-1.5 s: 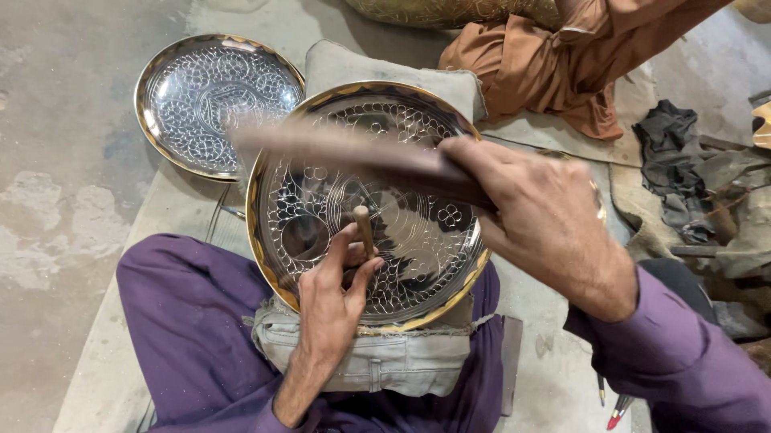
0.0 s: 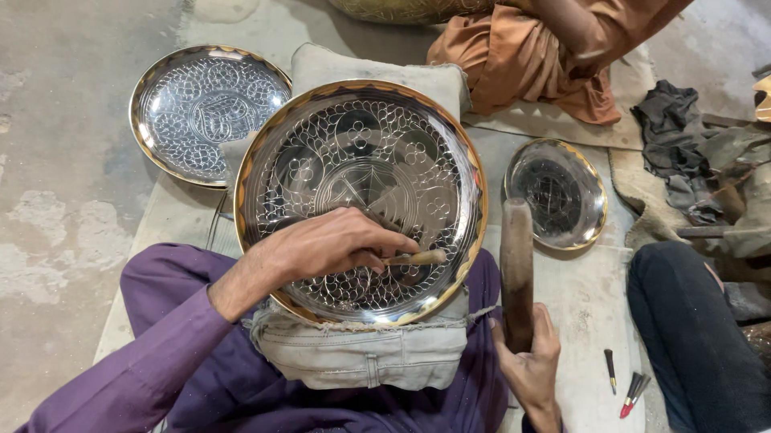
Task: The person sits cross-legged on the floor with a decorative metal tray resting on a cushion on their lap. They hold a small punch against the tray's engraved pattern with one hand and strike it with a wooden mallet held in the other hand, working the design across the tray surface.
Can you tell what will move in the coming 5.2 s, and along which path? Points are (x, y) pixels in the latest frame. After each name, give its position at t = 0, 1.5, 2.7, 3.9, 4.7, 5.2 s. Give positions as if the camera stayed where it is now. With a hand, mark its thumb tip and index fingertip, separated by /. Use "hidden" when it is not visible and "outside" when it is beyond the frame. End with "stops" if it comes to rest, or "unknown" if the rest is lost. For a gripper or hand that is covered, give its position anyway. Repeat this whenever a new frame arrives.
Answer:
wooden mallet stick: (517, 277) (501, 294) (479, 205) (457, 190) (513, 282) (503, 331)
small engraving punch: (413, 259) (399, 240) (360, 213) (359, 216) (415, 273) (419, 293)
left hand: (379, 269)/(416, 243) (376, 265)/(399, 222) (364, 243)/(356, 202) (371, 248)/(354, 207) (384, 283)/(422, 256) (387, 275)/(424, 274)
right hand: (494, 321)/(512, 306) (487, 312)/(493, 281) (506, 266)/(516, 213) (506, 216)/(458, 163) (493, 319)/(511, 304) (483, 341)/(507, 317)

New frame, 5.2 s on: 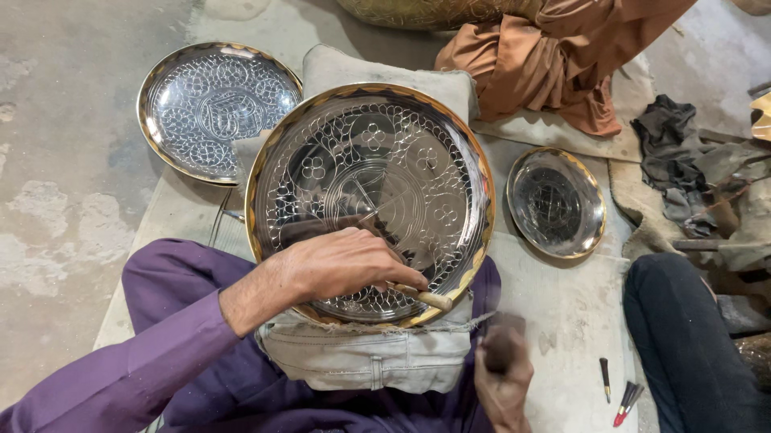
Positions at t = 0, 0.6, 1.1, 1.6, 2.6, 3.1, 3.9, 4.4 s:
wooden mallet stick: (501, 337) (525, 285) (530, 265) (521, 283) (522, 289) (624, 323) (465, 267) (462, 229)
small engraving punch: (422, 296) (411, 253) (404, 245) (413, 257) (409, 251) (359, 227) (387, 256) (368, 238)
left hand: (391, 278)/(427, 277) (383, 276)/(410, 238) (383, 274)/(402, 232) (382, 278)/(409, 243) (381, 273)/(408, 236) (358, 267)/(359, 221) (365, 277)/(391, 238) (361, 270)/(365, 223)
right hand: (481, 346)/(505, 322) (499, 316)/(515, 290) (499, 308)/(520, 283) (497, 311)/(512, 281) (505, 315)/(518, 283) (516, 338)/(554, 317) (498, 316)/(501, 271) (502, 279)/(500, 225)

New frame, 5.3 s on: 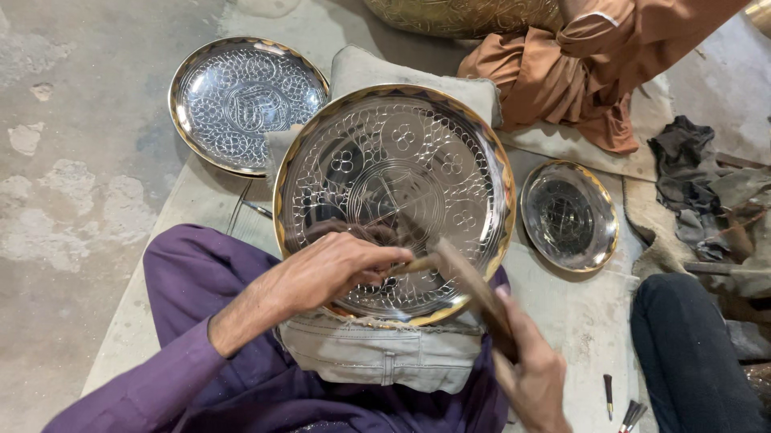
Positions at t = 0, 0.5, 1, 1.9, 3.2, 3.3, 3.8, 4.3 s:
wooden mallet stick: (479, 298) (497, 309) (559, 291) (542, 207) (481, 218) (482, 220) (489, 226) (495, 235)
small engraving punch: (410, 266) (406, 258) (405, 256) (384, 236) (374, 238) (385, 238) (384, 237) (377, 237)
left hand: (378, 285)/(413, 255) (379, 278)/(408, 240) (378, 280)/(402, 240) (375, 269)/(378, 224) (377, 267)/(366, 224) (381, 268)/(381, 227) (378, 270)/(378, 224) (370, 267)/(370, 226)
right hand: (498, 348)/(509, 299) (507, 365)/(523, 312) (507, 326)/(530, 296) (518, 275)/(538, 225) (516, 248)/(488, 193) (529, 253)/(503, 200) (542, 269)/(523, 210) (535, 270)/(508, 216)

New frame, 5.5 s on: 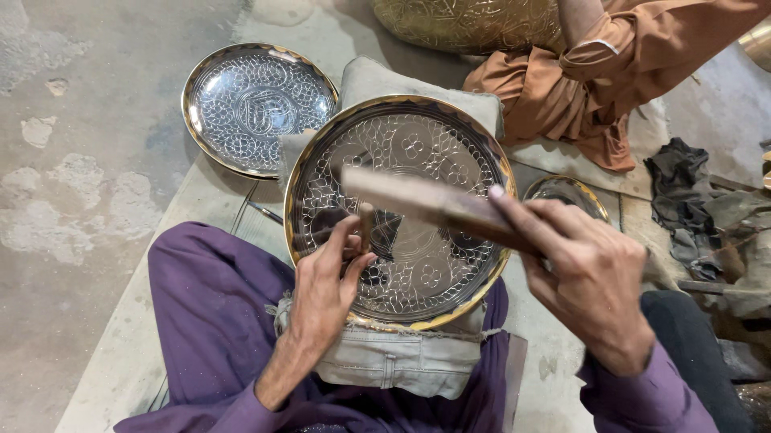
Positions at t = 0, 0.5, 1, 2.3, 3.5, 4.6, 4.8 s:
wooden mallet stick: (476, 214) (457, 201) (462, 189) (588, 262) (523, 373) (533, 368) (543, 358)
small engraving punch: (366, 227) (354, 230) (364, 228) (208, 250) (269, 294) (311, 222) (372, 220)
large engraved gold-rimmed metal tray: (400, 213) (400, 213) (400, 213) (400, 213) (386, 221) (393, 203) (393, 203)
left hand: (372, 256)/(359, 217) (368, 254)/(349, 220) (371, 256)/(356, 217) (244, 270)/(211, 250) (289, 290)/(289, 291) (325, 238)/(319, 215) (376, 243)/(370, 197)
right hand: (522, 241)/(499, 194) (516, 234)/(490, 173) (519, 235)/(498, 161) (546, 306)/(573, 273) (457, 356)/(471, 357) (463, 350)/(475, 350) (466, 348)/(473, 348)

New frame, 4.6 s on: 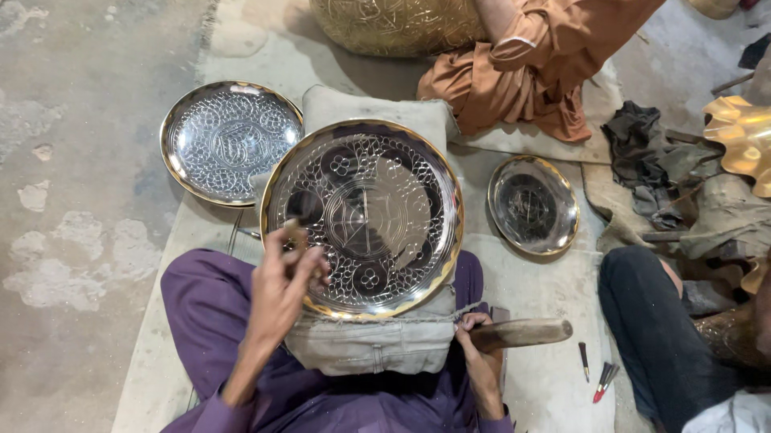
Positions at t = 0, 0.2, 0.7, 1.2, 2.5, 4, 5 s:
wooden mallet stick: (518, 333) (526, 323) (533, 264) (451, 207) (449, 217) (491, 250) (422, 191)
small engraving punch: (296, 238) (351, 228) (369, 222) (370, 228) (392, 230) (407, 233) (379, 226)
left hand: (311, 250)/(303, 230) (358, 247)/(346, 208) (377, 245)/(366, 210) (380, 249)/(367, 214) (390, 250)/(396, 216) (389, 257)/(406, 221) (379, 249)/(377, 216)
right hand: (455, 328)/(466, 326) (458, 325)/(465, 324) (491, 309)/(508, 289) (479, 265)/(490, 219) (506, 255)/(483, 201) (491, 307)/(514, 267) (487, 239)/(462, 187)

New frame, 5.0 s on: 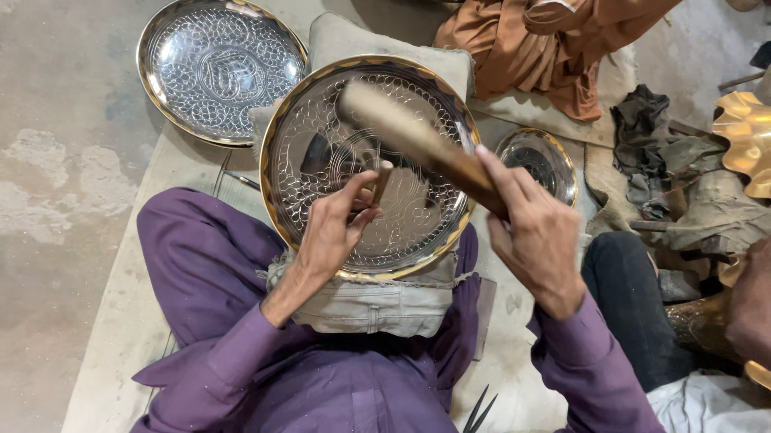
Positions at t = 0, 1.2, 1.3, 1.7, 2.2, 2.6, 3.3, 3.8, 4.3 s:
wooden mallet stick: (434, 152) (513, 225) (462, 224) (501, 281) (488, 244) (489, 234) (512, 234) (511, 203) (478, 130)
small engraving punch: (379, 185) (408, 205) (410, 209) (413, 229) (406, 197) (410, 208) (414, 216) (409, 205) (377, 189)
left hand: (376, 210)/(379, 174) (386, 227)/(410, 188) (385, 229)/(411, 194) (382, 230)/(419, 218) (383, 220)/(410, 188) (384, 222)/(413, 196) (382, 222)/(416, 200) (381, 222)/(407, 189) (369, 216)/(375, 176)
right hand: (494, 209)/(479, 151) (500, 270)/(515, 216) (490, 281)/(503, 231) (465, 298)/(487, 278) (469, 293)/(499, 264) (467, 284)/(487, 260) (465, 280)/(483, 257) (474, 264)/(490, 232) (480, 213)/(491, 161)

